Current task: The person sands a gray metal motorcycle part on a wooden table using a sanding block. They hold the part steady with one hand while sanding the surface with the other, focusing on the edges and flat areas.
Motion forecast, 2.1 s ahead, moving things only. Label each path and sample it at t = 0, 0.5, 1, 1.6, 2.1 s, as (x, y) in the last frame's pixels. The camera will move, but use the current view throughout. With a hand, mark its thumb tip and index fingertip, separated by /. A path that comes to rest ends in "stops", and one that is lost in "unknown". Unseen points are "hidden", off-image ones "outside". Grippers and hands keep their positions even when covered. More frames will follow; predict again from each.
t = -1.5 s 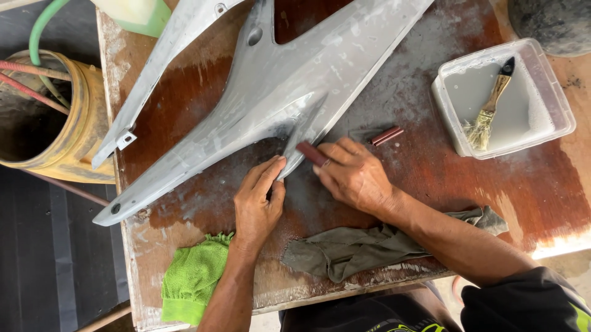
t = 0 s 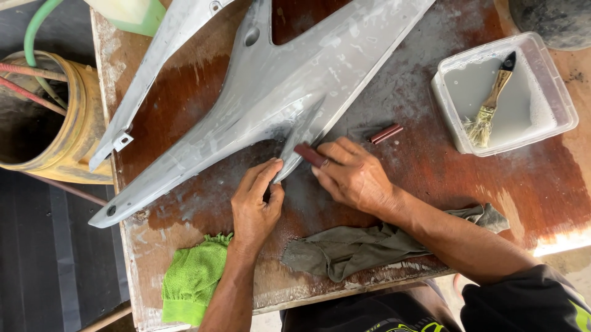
dark red sandpaper block: (310, 155) (317, 143) (327, 124) (319, 139) (320, 140)
right hand: (313, 164)/(321, 168) (321, 154)/(328, 155) (330, 138)/(337, 140) (323, 152)/(332, 155) (320, 155)/(330, 158)

